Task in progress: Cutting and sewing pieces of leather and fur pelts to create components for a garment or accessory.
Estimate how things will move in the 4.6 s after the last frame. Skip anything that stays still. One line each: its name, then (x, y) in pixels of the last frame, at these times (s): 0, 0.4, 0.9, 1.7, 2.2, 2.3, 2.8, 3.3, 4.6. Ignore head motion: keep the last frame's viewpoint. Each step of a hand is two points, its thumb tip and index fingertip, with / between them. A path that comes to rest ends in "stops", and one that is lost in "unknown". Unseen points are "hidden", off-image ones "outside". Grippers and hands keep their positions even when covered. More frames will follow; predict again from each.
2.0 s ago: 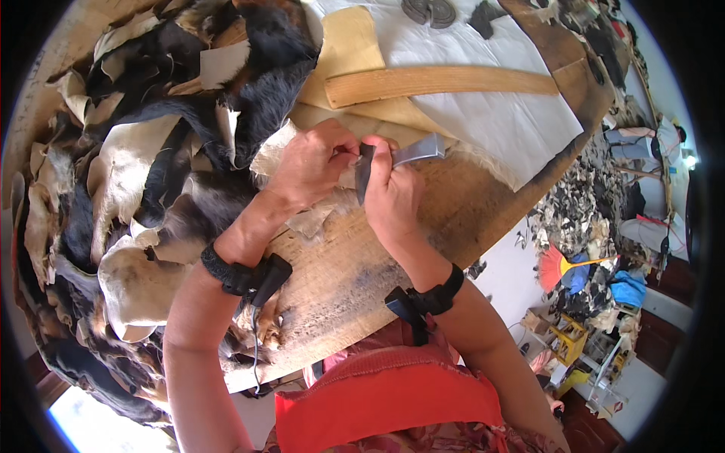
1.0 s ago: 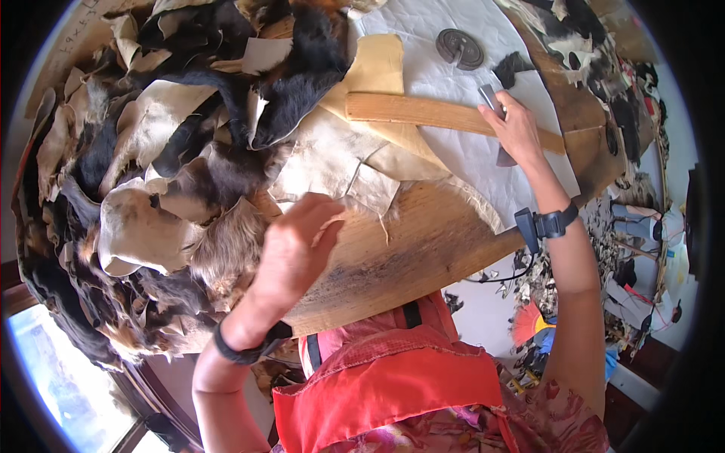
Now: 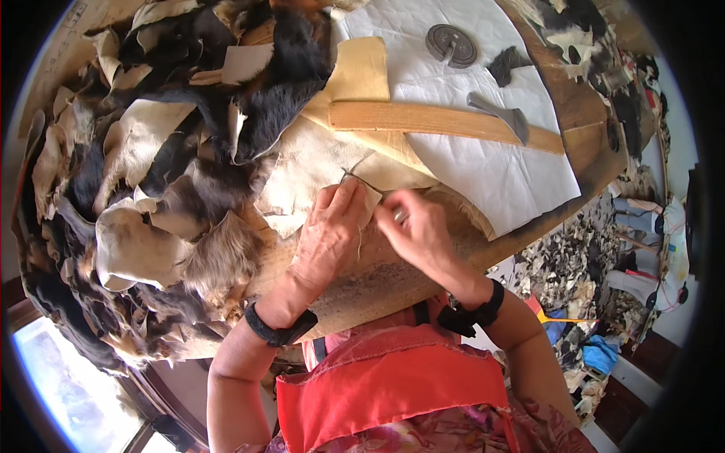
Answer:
patchwork fur panel: (317, 168) (317, 168) (303, 159) (368, 182) (370, 185) (370, 185) (304, 157) (299, 162) (296, 163)
sewing needle with thread: hidden (397, 211) (367, 186) hidden hidden hidden hidden (377, 171) (363, 217)
left hand: (346, 219)/(362, 185) (353, 223)/(362, 188) (351, 183)/(364, 168) (328, 182)/(333, 174) (296, 203)/(302, 196) (312, 195)/(317, 190) (350, 183)/(355, 174) (353, 179)/(360, 172) (355, 179)/(359, 171)
right hand: (381, 206)/(389, 208) (395, 209)/(397, 204) (374, 191)/(382, 178) (565, 194)/(571, 184) (608, 192)/(608, 198) (622, 207)/(624, 211) (411, 186)/(401, 176) (390, 167)/(382, 160) (370, 231)/(366, 224)

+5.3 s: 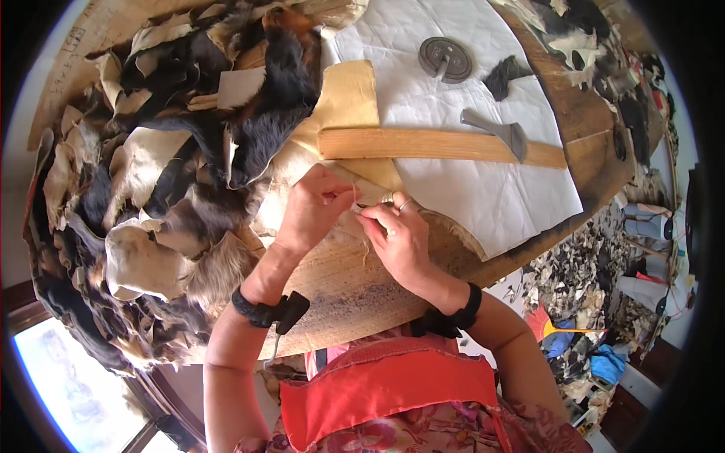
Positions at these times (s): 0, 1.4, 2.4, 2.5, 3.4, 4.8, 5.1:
patchwork fur panel: (289, 181) (292, 191) (288, 198) (287, 200) (285, 209) stops
sewing needle with thread: (357, 204) (385, 222) (333, 209) stops
left hand: (353, 199)/(352, 195) (355, 205)/(358, 199) (337, 228)/(314, 219) (335, 229)/(317, 223) (329, 231)/(313, 226) (326, 222)/(322, 217) (325, 222)/(321, 218)
right hand: (365, 217)/(368, 215) (387, 217)/(391, 215) (343, 206)/(330, 200) (342, 206)/(330, 200) (343, 203)/(342, 199) (326, 201)/(312, 196) (335, 206)/(308, 201)

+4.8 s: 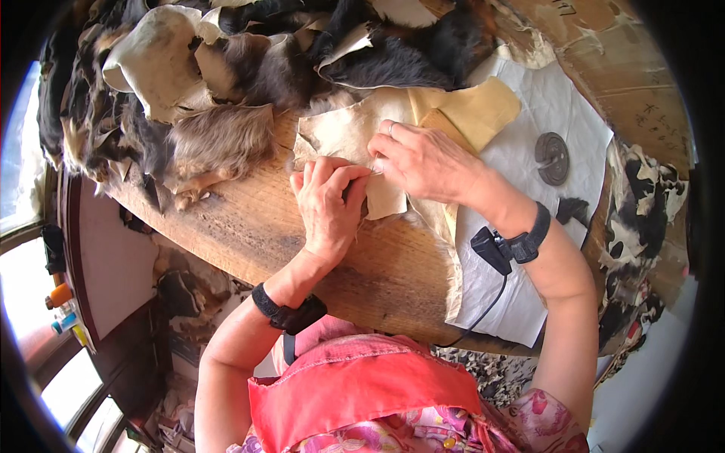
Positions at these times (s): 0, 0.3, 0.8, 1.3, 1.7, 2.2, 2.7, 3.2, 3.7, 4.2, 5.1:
sewing needle with thread: (375, 171) (377, 173) (365, 175) (360, 230) (381, 177) (368, 220) (382, 177) (363, 183) (390, 186) (386, 210) hidden
left hand: (362, 178)/(365, 172) (362, 178)/(363, 172) (361, 177)/(361, 172) (363, 181)/(359, 175) (368, 170)/(364, 168) (361, 178)/(360, 174) (370, 177)/(365, 172) (362, 189)/(357, 183) (362, 179)/(366, 174) (353, 182)/(363, 183) (355, 179)/(360, 137)
right hand: (384, 164)/(377, 147) (383, 174)/(367, 147) (382, 190)/(376, 187) (379, 226)/(378, 220) (387, 192)/(387, 184) (394, 229)/(382, 221) (386, 187)/(388, 167) (384, 186)/(386, 171) (401, 193)/(401, 192) (387, 206)/(389, 209) (546, 365)/(541, 368)

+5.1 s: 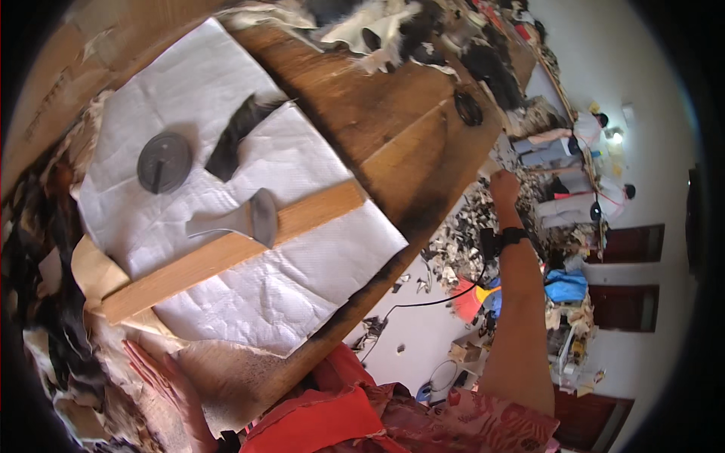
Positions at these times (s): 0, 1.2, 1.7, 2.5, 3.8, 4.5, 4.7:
curved metal fur knife: (240, 220) (233, 228) (240, 185) (133, 356) (144, 356) (128, 370) (114, 356)
long wooden ruler: (232, 249) (208, 246) (194, 186) (144, 338) stops
pale yellow leather template: (102, 277) (102, 277) (100, 320) hidden hidden hidden hidden
patchwork fur panel: (125, 337) (125, 337) (125, 337) (170, 350) (163, 352) (191, 344) (191, 344)
grey-brown fur trimming: hidden hidden hidden hidden hidden (138, 411) (206, 444)
left hand: (159, 354)/(130, 341) (221, 346)/(183, 332) (185, 312)/(146, 319) (166, 364)/(166, 361) (176, 350)/(170, 353) (139, 427)/(136, 421) (160, 444)/(175, 437)
right hand: (495, 171)/(496, 177) (246, 234)/(239, 213) (257, 195)/(241, 163) (136, 345)/(154, 349) (160, 348)/(156, 352) (141, 369)/(145, 364) (122, 353)/(134, 350)

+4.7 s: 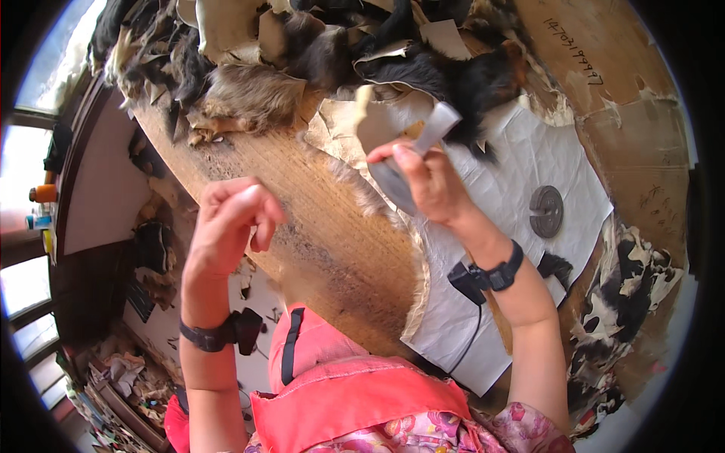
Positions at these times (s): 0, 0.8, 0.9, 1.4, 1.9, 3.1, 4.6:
curved metal fur knife: (413, 153) (501, 317) (516, 328) (542, 368) (546, 328) (550, 317) (564, 332)
long wooden ruler: (485, 283) (494, 267) (521, 272) (560, 336) (558, 351) stops
black pelt with brown tip: (453, 82) (453, 82) (453, 82) (415, 3) (367, 27) hidden hidden
patchwork fur panel: (342, 147) (342, 147) (342, 147) (342, 147) (342, 147) (342, 147) (393, 306)
white paper vest pattern: (498, 198) (498, 198) (498, 198) (498, 198) (498, 198) (498, 198) (508, 210)
left hand: (256, 191)/(274, 218) (329, 159)/(325, 151) (357, 124)/(361, 107) outside (331, 31)/outside outside (524, 253)/(535, 253)
right hand: (395, 150)/(379, 157) (484, 309)/(502, 292) (499, 325)/(520, 306) (536, 360)/(544, 362) (541, 322)/(548, 321) (541, 315)/(550, 315) (481, 359)/(486, 359)

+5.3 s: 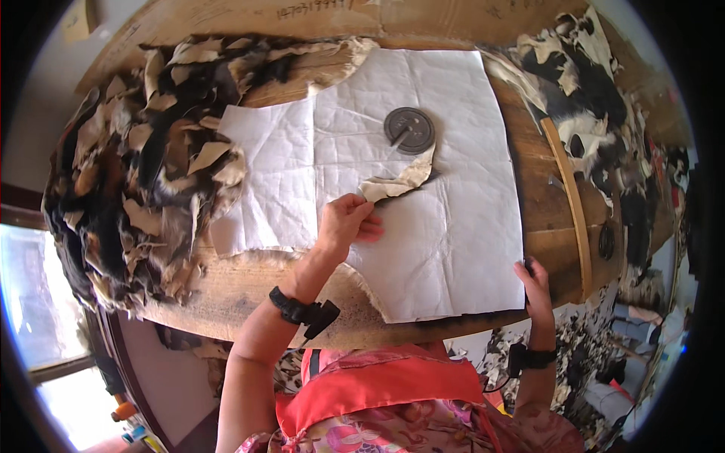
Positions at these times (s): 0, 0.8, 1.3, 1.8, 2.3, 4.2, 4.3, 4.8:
small black fur scrap: (402, 181) (357, 222) (357, 222) (357, 222) (357, 222) hidden hidden hidden
patchwork fur panel: (353, 277) (320, 254) (317, 255) (318, 251) (325, 248) (384, 156) (381, 163) (370, 156)
white paper vest pattern: (379, 170) (376, 174) (380, 177) (382, 172) (375, 168) (424, 69) stops
dark and white fur scrap: hidden (177, 181) (68, 206) hidden hidden hidden hidden hidden
left hand: (371, 201)/(371, 207) (183, 199)/(178, 189) (91, 214)/(88, 208) (211, 198)/(210, 198) (206, 202)/(217, 185) (414, 236)/(435, 202) (451, 237)/(471, 202) (477, 148)/(472, 133)
right hand: (515, 264)/(515, 262) (522, 259)/(520, 259) (526, 258)/(522, 257) (526, 260)/(523, 258) (522, 258)/(521, 255) (468, 112)/(463, 97) (482, 143)/(483, 128) (553, 193)/(550, 180)

